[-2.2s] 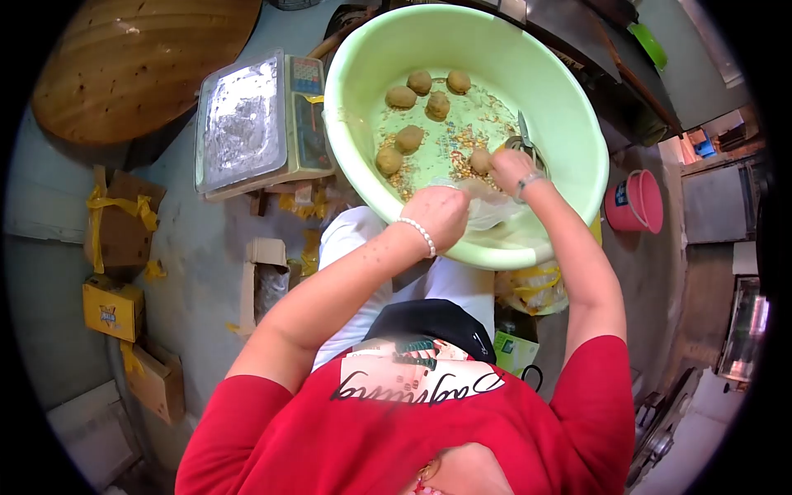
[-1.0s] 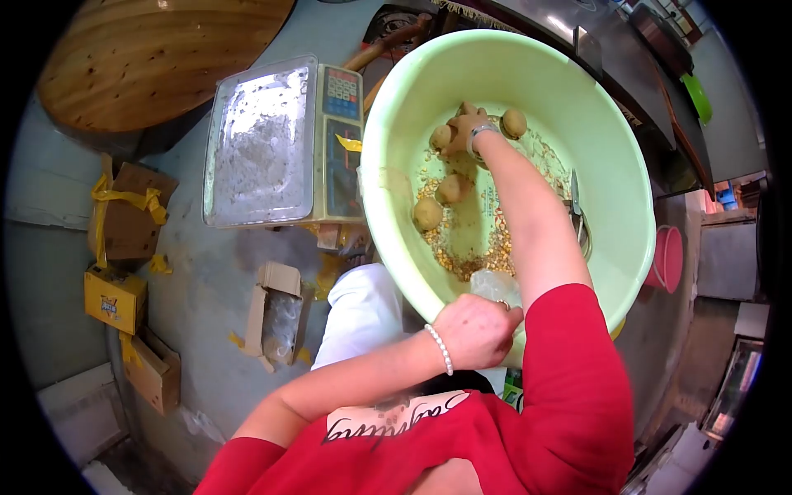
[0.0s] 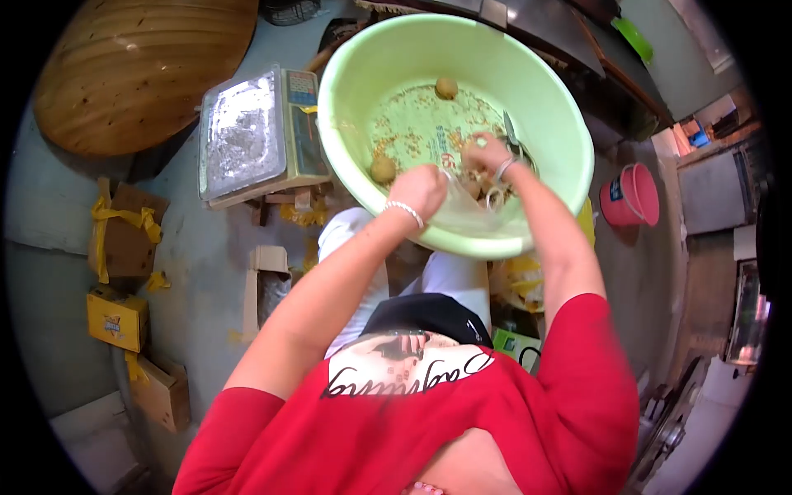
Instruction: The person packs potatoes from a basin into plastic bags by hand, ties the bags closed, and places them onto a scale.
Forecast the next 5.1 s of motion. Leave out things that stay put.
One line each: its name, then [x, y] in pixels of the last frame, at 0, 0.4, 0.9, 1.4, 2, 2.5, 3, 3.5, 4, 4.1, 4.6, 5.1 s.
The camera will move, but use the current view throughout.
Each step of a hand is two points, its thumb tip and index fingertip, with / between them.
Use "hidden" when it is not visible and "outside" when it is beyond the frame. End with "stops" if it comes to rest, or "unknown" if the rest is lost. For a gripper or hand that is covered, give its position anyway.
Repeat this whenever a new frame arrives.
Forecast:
clear plastic bag: [468, 208] [469, 215] [469, 186] [462, 196] [448, 211] [438, 214] [429, 191] [259, 66] [236, 106] [227, 116] [232, 128] [233, 128]
potato: [471, 183] [450, 212] hidden hidden hidden hidden hidden hidden hidden hidden hidden hidden
left hand: [438, 172]/[431, 181] [434, 167]/[430, 180] [433, 166]/[432, 171] [424, 157]/[425, 167] [438, 168]/[434, 173] [442, 179]/[447, 176] [449, 138]/[447, 142] outside [228, 121]/[228, 123] [238, 157]/[238, 154] [255, 181]/[253, 177] [261, 178]/[260, 172]
right hand: [468, 151]/[471, 137] [441, 193]/[432, 193] [440, 215]/[439, 203] [495, 190]/[498, 184] [447, 185]/[441, 179] [449, 179]/[443, 179] [462, 233]/[464, 215] [462, 234]/[463, 230] stops

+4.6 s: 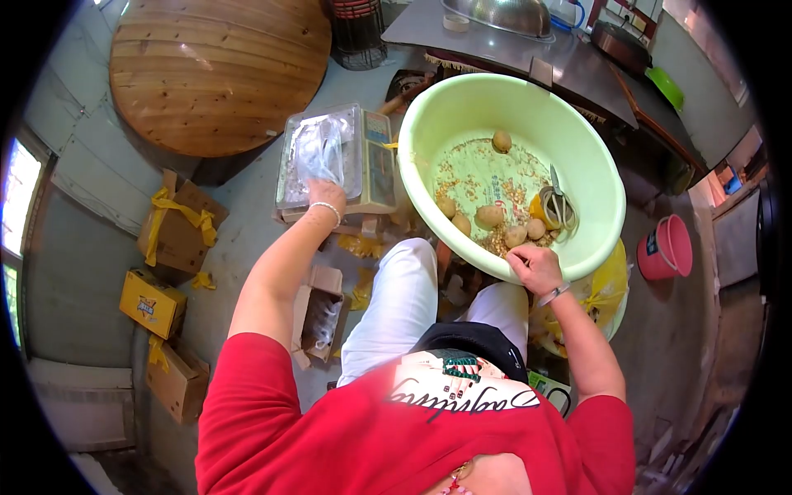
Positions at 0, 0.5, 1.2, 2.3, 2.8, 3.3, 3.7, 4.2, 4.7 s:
clear plastic bag: [322, 148] [323, 148] [319, 140] [315, 154] [315, 154] [310, 150] [315, 141] [341, 123] [511, 222]
left hand: [334, 199]/[331, 195] [340, 196]/[339, 192] [336, 175]/[325, 164] [350, 290]/[347, 284] [318, 247]/[313, 242] [316, 183]/[294, 184] [307, 157]/[302, 162] [350, 23]/[353, 30] [516, 190]/[511, 195]

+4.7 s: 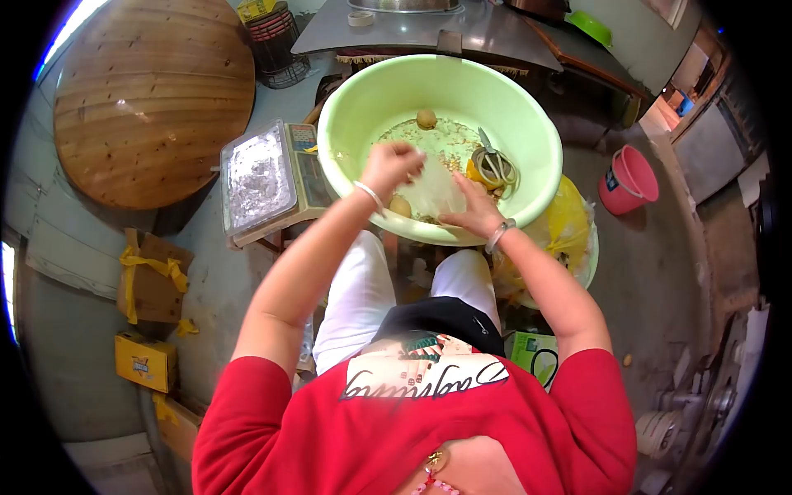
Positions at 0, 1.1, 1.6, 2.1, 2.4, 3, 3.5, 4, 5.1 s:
clear plastic bag: [433, 188] [436, 199] [445, 206] [436, 210] [432, 209] [441, 216] [442, 205] [375, 198] [294, 328]
left hand: [424, 155]/[422, 162] [448, 162]/[446, 164] [452, 204]/[456, 184] [438, 191]/[444, 189] [434, 194]/[437, 190] [447, 204]/[444, 198] [453, 187]/[453, 183] [364, 174]/[370, 169] [300, 337]/[304, 332]
right hand: [444, 211]/[452, 180] [447, 213]/[446, 211] [449, 171]/[441, 187] [453, 193]/[441, 192] [447, 195]/[436, 192] [456, 201]/[450, 200] [458, 173]/[449, 172] [397, 189]/[387, 175] [408, 223]/[404, 215]

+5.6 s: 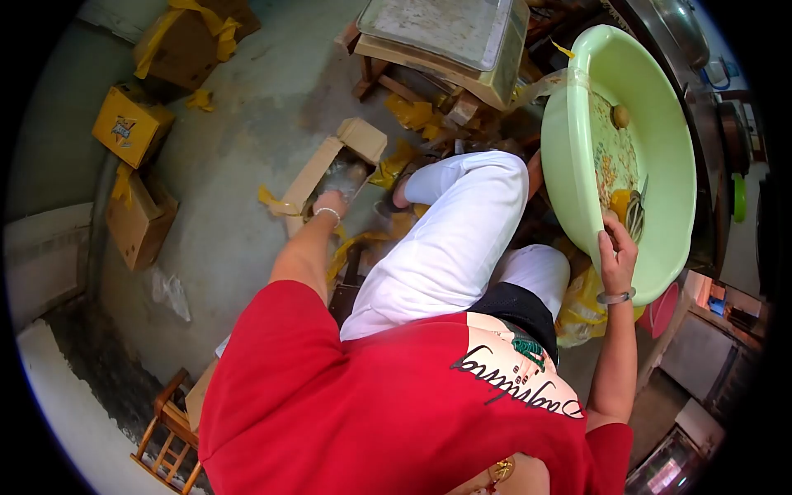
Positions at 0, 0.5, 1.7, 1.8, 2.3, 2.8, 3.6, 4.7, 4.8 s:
left hand: [341, 202]/[340, 198] [335, 222]/[334, 218] [343, 219]/[342, 220] [340, 216]/[342, 214] [354, 199]/[349, 203] [348, 200]/[344, 200] [337, 230]/[334, 218] [629, 211]/[625, 203] [630, 212]/[626, 206]
right hand: [603, 233]/[603, 220] [603, 234]/[602, 220] [601, 226]/[600, 218] [601, 229]/[600, 220] [600, 229]/[599, 220] [602, 230]/[600, 219] [604, 232]/[603, 222] [628, 330]/[626, 326] [622, 338]/[621, 333]

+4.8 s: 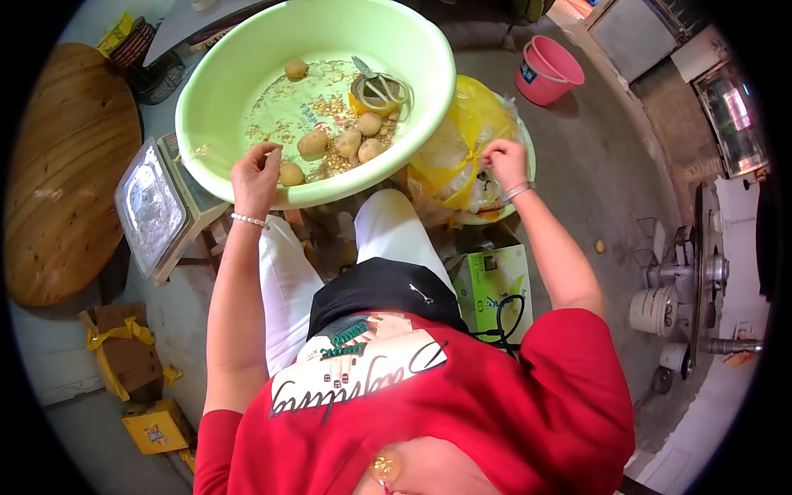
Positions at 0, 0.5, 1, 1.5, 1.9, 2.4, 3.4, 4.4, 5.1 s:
clear plastic bag: hidden hidden hidden hidden hidden hidden [500, 138] [479, 115] [321, 129]
yellow plastic bag: [463, 146] [467, 140] [463, 142] [465, 145] [465, 144] [465, 146] [463, 149] [442, 167] [442, 167]
left hand: [278, 150]/[278, 148] [277, 150]/[277, 149] [280, 151]/[279, 150] [280, 152]/[279, 150] [279, 151]/[277, 149] [279, 151]/[277, 150] [280, 155]/[279, 152] [301, 164]/[285, 138] [289, 155]/[299, 155]
right hand: [492, 154]/[482, 154] [460, 151]/[456, 147] [500, 166]/[494, 158] [493, 181]/[494, 183] [505, 152]/[505, 157] [512, 136]/[505, 133] [440, 132]/[440, 124] [491, 81]/[482, 76] [317, 165]/[341, 73]

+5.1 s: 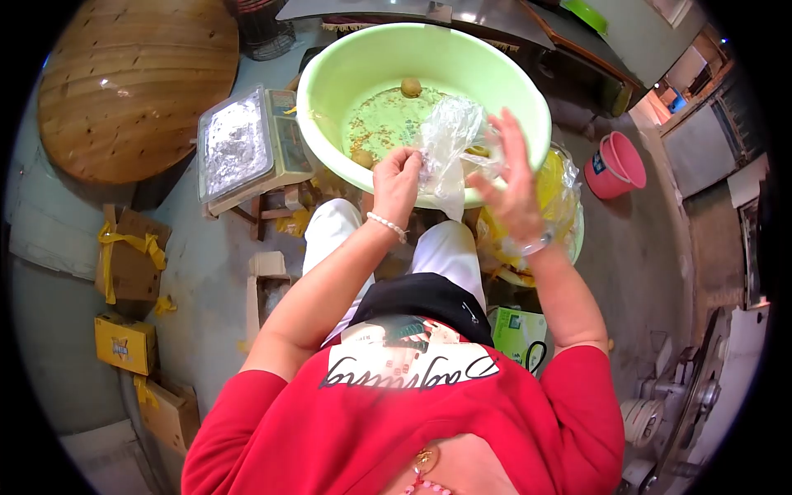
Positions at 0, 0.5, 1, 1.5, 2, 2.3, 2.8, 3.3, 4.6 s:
clear plastic bag: [453, 146] [445, 171] [430, 144] [411, 167] [419, 121] [387, 95] [409, 135] [428, 136] [419, 159]
potato: [440, 169] [440, 169] [440, 169] [440, 169] [440, 169] [440, 169] [419, 159] [458, 89] hidden
left hand: [418, 154]/[424, 158] [421, 165]/[420, 160] [415, 155]/[419, 153] [366, 138]/[372, 139] [371, 121]/[374, 119] [353, 113]/[359, 109] [384, 119]/[380, 126] [389, 149]/[388, 154] [401, 147]/[396, 139]
right hand: [470, 168]/[504, 114] [451, 174]/[446, 149] [426, 160]/[444, 115] [435, 141]/[432, 136] [451, 87]/[450, 87] [447, 91]/[444, 84] [409, 154]/[407, 146] [454, 94]/[456, 87] [434, 138]/[434, 137]

